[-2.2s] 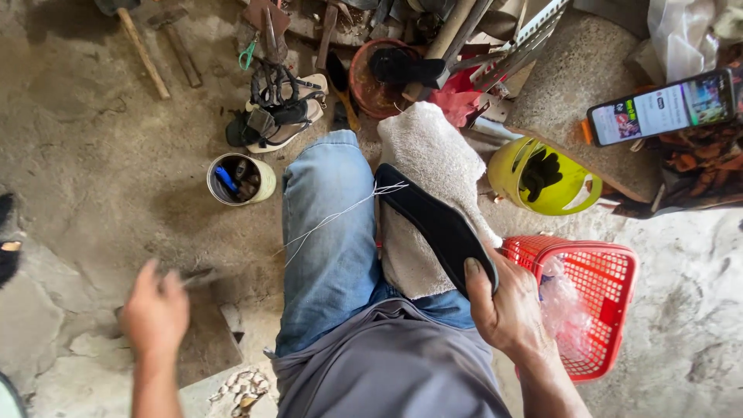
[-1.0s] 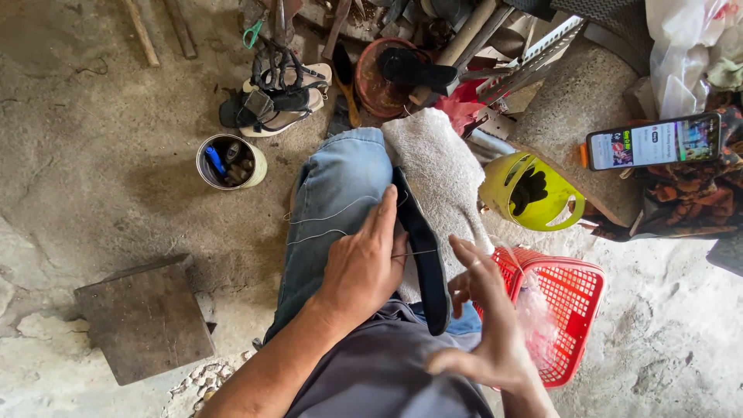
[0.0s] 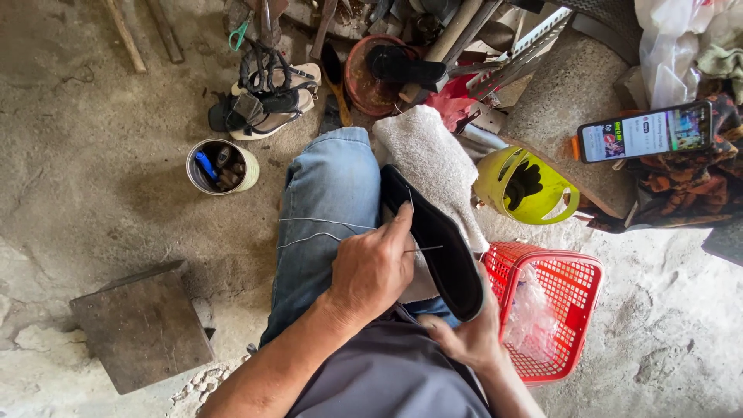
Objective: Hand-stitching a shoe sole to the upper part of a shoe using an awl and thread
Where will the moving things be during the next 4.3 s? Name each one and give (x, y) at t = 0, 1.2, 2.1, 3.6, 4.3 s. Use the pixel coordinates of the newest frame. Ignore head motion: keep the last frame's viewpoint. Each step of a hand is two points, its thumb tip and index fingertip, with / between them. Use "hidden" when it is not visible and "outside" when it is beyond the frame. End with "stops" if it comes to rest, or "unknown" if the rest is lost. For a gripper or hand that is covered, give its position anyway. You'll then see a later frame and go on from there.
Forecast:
black shoe sole: (437, 242) (475, 224) (435, 238) (423, 251) (409, 257)
stitching awl: (418, 250) (437, 206) (400, 197) (400, 202) (357, 212)
white thread: (329, 222) (362, 201) (446, 252) (418, 201) (369, 198)
left hand: (403, 242)/(411, 203) (411, 237)/(436, 203) (367, 220)/(406, 196) (401, 208)/(394, 203) (366, 236)/(328, 249)
right hand: (432, 311)/(456, 267) (495, 244)/(480, 235) (421, 272)/(434, 238) (430, 214)/(427, 194) (463, 272)/(451, 266)

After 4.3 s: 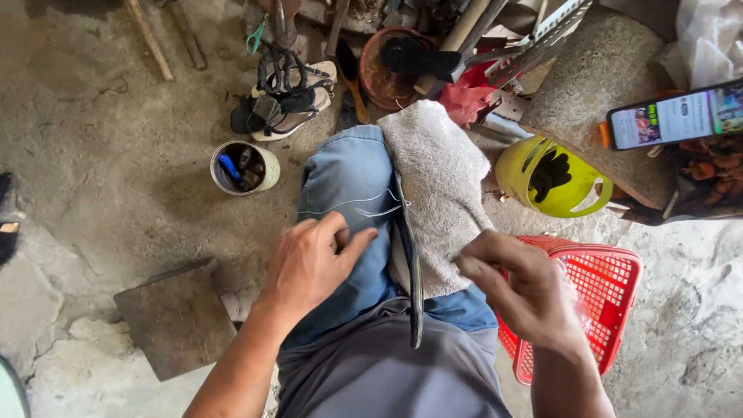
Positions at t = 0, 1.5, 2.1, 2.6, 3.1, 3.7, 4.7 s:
black shoe sole: (412, 258) (444, 242) (407, 249) (408, 260) (395, 255) (444, 241) (465, 235)
stitching awl: (362, 214) (262, 279) (148, 294) (390, 255) (409, 256) (431, 257) (428, 218)
white thread: (371, 200) (351, 221) (344, 219) (331, 223) (339, 213) (344, 218) (355, 216)
left hand: (372, 237)/(335, 251) (293, 289)/(288, 289) (128, 304)/(120, 309) (390, 239)/(387, 194) (307, 241)/(293, 199) (414, 248)/(424, 213) (399, 244)/(427, 216)
right hand: (466, 274)/(455, 267) (466, 276)/(489, 306) (568, 269)/(553, 264) (445, 223)/(448, 195) (478, 276)/(472, 290) (462, 313)/(480, 259) (506, 266)/(489, 230)

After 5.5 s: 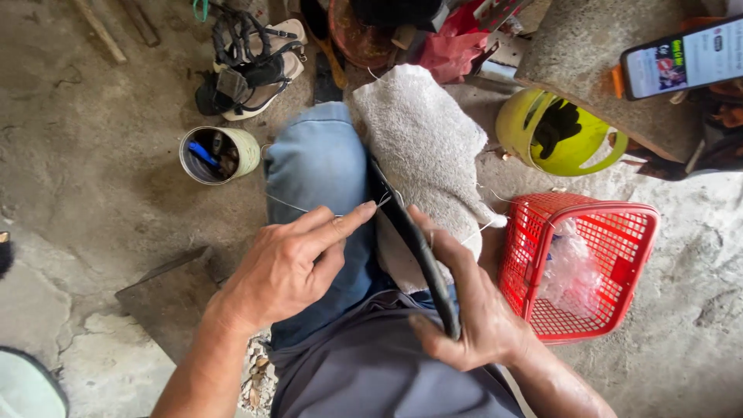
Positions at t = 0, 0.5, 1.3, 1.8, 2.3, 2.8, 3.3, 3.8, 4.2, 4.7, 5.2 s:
black shoe sole: (416, 244) (409, 244) (396, 250) (396, 257) (376, 260) (385, 259) (408, 251) (427, 244) (424, 234) stops
stitching awl: (376, 206) (387, 191) (371, 199) (372, 199) (276, 238) (342, 215) (359, 238) hidden hidden hidden (251, 228)
white thread: (302, 209) (412, 230) (399, 192) (394, 196) (344, 211) (337, 214) (358, 230) (385, 203) (281, 209) (325, 208) (305, 207)
left hand: (340, 241)/(372, 203) (353, 220)/(388, 188) (368, 208)/(356, 214) (373, 210)/(358, 207) (317, 244)/(263, 264) (337, 236)/(343, 209) (382, 249)/(357, 281) (397, 245)/(393, 246) (114, 290)/(115, 291) (197, 241)/(188, 224) (194, 256)/(203, 239)
right hand: (418, 317)/(433, 233) (414, 311)/(411, 231) (415, 214)/(418, 187) (408, 210)/(398, 190) (411, 237)/(410, 207) (376, 393)/(403, 279) (430, 299)/(427, 248) (456, 285)/(458, 290) (459, 280)/(444, 243) (463, 268)/(470, 282) (463, 277)/(458, 273)

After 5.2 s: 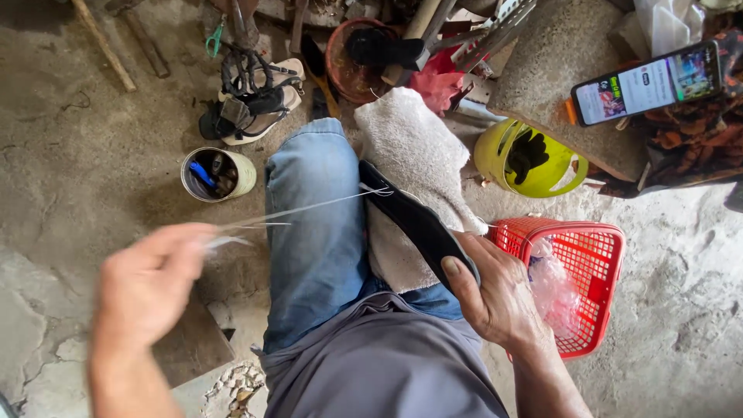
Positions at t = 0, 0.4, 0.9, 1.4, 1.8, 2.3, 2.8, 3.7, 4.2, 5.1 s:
black shoe sole: (420, 225) (411, 228) (404, 241) (412, 235) (417, 230) (424, 225) stops
stitching awl: (258, 225) (363, 244) (393, 268) (398, 264) stops
white thread: (308, 208) (313, 206) (323, 224) (322, 222) (326, 222) (327, 225) (326, 225) (322, 226) stops
left hand: (204, 247)/(212, 234) (359, 231)/(344, 185) (381, 245)/(390, 223) (385, 242)/(396, 217) (392, 236)/(404, 209) (402, 240)/(412, 211) stops
right hand: (452, 261)/(447, 263) (431, 283)/(435, 264) (615, 224)/(583, 232) (444, 330)/(446, 241) (491, 290)/(475, 245) (663, 112)/outside (712, 85)/(736, 62) (676, 93)/(736, 63) (676, 94)/(733, 59) (676, 100)/(734, 60)

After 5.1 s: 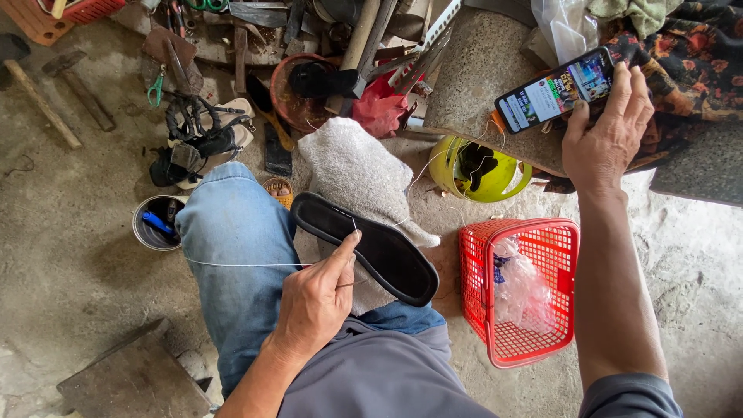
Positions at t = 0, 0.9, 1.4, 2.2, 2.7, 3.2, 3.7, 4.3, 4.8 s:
black shoe sole: (369, 246) (370, 245) (371, 244) (369, 249) (316, 265) (319, 261) (322, 261) (371, 254) (382, 239)
stitching awl: (347, 284) (348, 282) (348, 282) (347, 283) (271, 271) (257, 269) (275, 263) (301, 247) (325, 232)
white thread: (265, 265) (266, 264) (268, 264) (263, 266) (332, 235) (312, 231) (316, 234) (316, 246) (278, 254)
left hand: (347, 262)/(356, 234) (349, 260)/(359, 233) (348, 260)/(359, 232) (346, 261)/(356, 234) (295, 262)/(311, 237) (289, 262)/(303, 243) (298, 262)/(314, 240) (290, 275)/(291, 240) (311, 277)/(315, 237)
right hand: (584, 104)/(622, 65) (545, 116)/(617, 67) (561, 101)/(633, 55) (404, 248)/(408, 210) (332, 269)/(333, 249) (328, 245)/(328, 238) (314, 359)/(337, 251) (404, 281)/(402, 285) (423, 261)/(409, 238)

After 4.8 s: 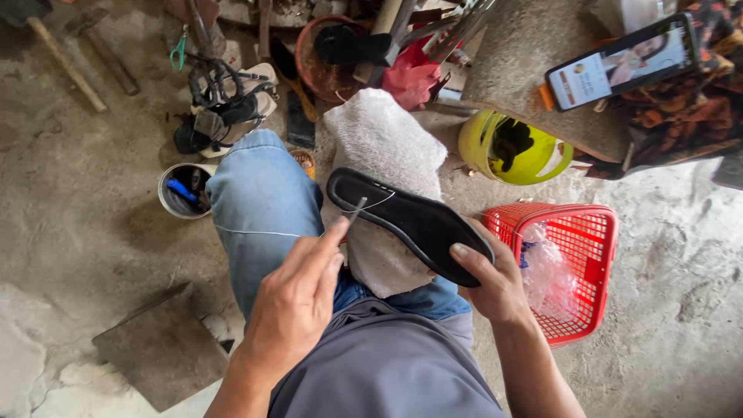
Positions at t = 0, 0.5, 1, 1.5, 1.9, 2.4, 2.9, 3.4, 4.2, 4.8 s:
black shoe sole: (412, 223) (414, 223) (414, 225) (372, 237) (370, 238) (355, 249) stops
stitching awl: (354, 215) (390, 207) (392, 206) (342, 211) (354, 205) (334, 207) (339, 201) stops
white thread: (304, 236) (310, 231) (310, 232) (383, 231) (380, 233) (379, 201) (350, 199) (355, 200) (369, 193) (369, 193)
left hand: (338, 261)/(343, 219) (367, 248)/(382, 213) (368, 247)/(383, 212) (313, 239)/(336, 210) (324, 226)/(355, 199) (308, 225)/(326, 207) (329, 210)/(329, 210) stops
right hand: (456, 250)/(440, 223) (459, 244)/(446, 221) (456, 252)/(448, 228) (383, 299)/(373, 218) (390, 295)/(377, 221) (457, 182)/(470, 167) (363, 210)/(367, 199) (375, 207)/(366, 198) (624, 98)/(647, 113) (588, 117)/(598, 124)

